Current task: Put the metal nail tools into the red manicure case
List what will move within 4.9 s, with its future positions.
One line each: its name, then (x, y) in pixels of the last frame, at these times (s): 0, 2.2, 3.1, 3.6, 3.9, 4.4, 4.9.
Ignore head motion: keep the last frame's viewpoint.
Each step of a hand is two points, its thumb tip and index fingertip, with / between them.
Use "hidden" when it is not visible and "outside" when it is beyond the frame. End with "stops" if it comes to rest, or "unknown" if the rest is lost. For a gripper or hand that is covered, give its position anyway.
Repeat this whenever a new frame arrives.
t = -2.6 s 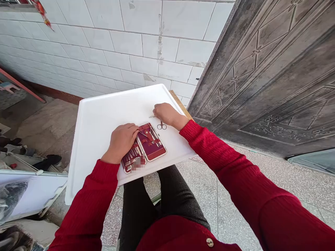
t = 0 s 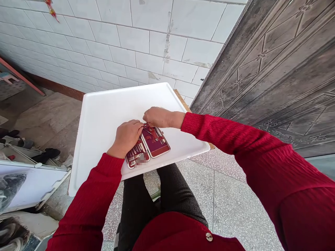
small nail clipper: hidden hidden (152, 143) (148, 141) (145, 137) (148, 139) (148, 139)

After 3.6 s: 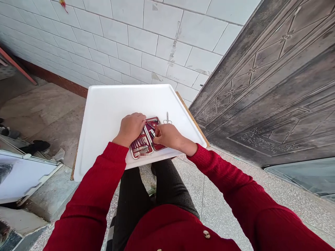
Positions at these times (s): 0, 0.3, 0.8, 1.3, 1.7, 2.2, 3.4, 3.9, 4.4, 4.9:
small metal scissors: (167, 119) (167, 119) (167, 119) (167, 121) (169, 118) (169, 133) (163, 145) (159, 143) stops
right hand: (155, 139)/(157, 138) (151, 133)/(152, 133) (169, 124)/(167, 124) (173, 123)/(172, 125) (175, 122)/(173, 123) (169, 134)/(169, 132) (164, 145)/(165, 145) (164, 142)/(161, 144) (163, 140)/(158, 141) (160, 147)/(156, 146)

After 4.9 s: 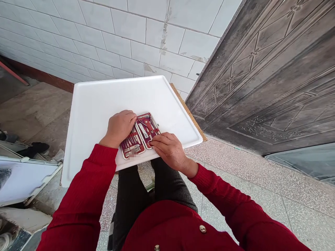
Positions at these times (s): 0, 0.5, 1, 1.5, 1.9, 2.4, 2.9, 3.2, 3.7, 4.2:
large nail clipper: (132, 151) (132, 151) (132, 151) (132, 151) (132, 151) (132, 151) (132, 151) (132, 151) (136, 150) (116, 132)
left hand: (134, 117)/(136, 122) (135, 117)/(136, 121) (135, 117)/(135, 121) (133, 116)/(134, 120) (122, 112)/(124, 116) (117, 121)/(120, 123) (125, 160)/(123, 151) (128, 158)/(123, 146) stops
right hand: (152, 146)/(148, 145) (154, 146)/(149, 144) (154, 146)/(149, 144) (159, 130)/(155, 131) (152, 104)/(150, 107) (151, 109)/(149, 111) (138, 145)/(137, 142) (137, 152)/(137, 150) (143, 149)/(145, 149) (124, 134)/(126, 133)

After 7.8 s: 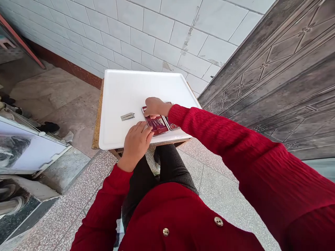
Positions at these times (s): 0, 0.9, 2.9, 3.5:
flat metal nail file: (147, 117) (146, 110) (128, 110) (128, 110)
thin metal nail tool: hidden hidden (146, 112) (136, 103)
right hand: (147, 116)/(146, 114) (142, 104)/(144, 106) (145, 111)/(147, 114) (131, 101)/(130, 102)

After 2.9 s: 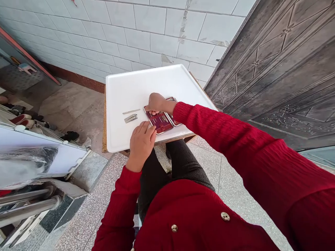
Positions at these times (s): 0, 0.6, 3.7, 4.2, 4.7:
thin metal nail tool: (148, 112) (136, 104) (132, 110) stops
slim metal nail tool: hidden hidden hidden (148, 108) (125, 108)
right hand: (147, 110)/(149, 114) (132, 103)/(132, 104) unknown

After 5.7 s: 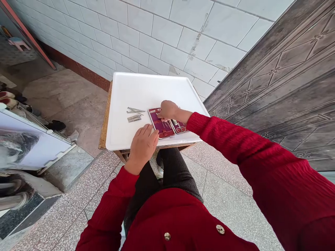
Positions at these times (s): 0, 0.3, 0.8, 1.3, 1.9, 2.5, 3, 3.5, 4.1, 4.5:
thin metal pick: (160, 117) (159, 113) (144, 100) (138, 105) stops
metal cuticle pusher: hidden hidden hidden hidden (163, 116) (146, 101) (138, 104) stops
right hand: (160, 119)/(160, 120) (159, 116)/(161, 117) (141, 100)/(142, 103) (152, 107)/(152, 111) (162, 117)/(161, 119) (145, 99)/(144, 102) (151, 108)/(153, 111) (164, 117)/(165, 121) (162, 117)/(162, 120) (161, 116)/(163, 119)

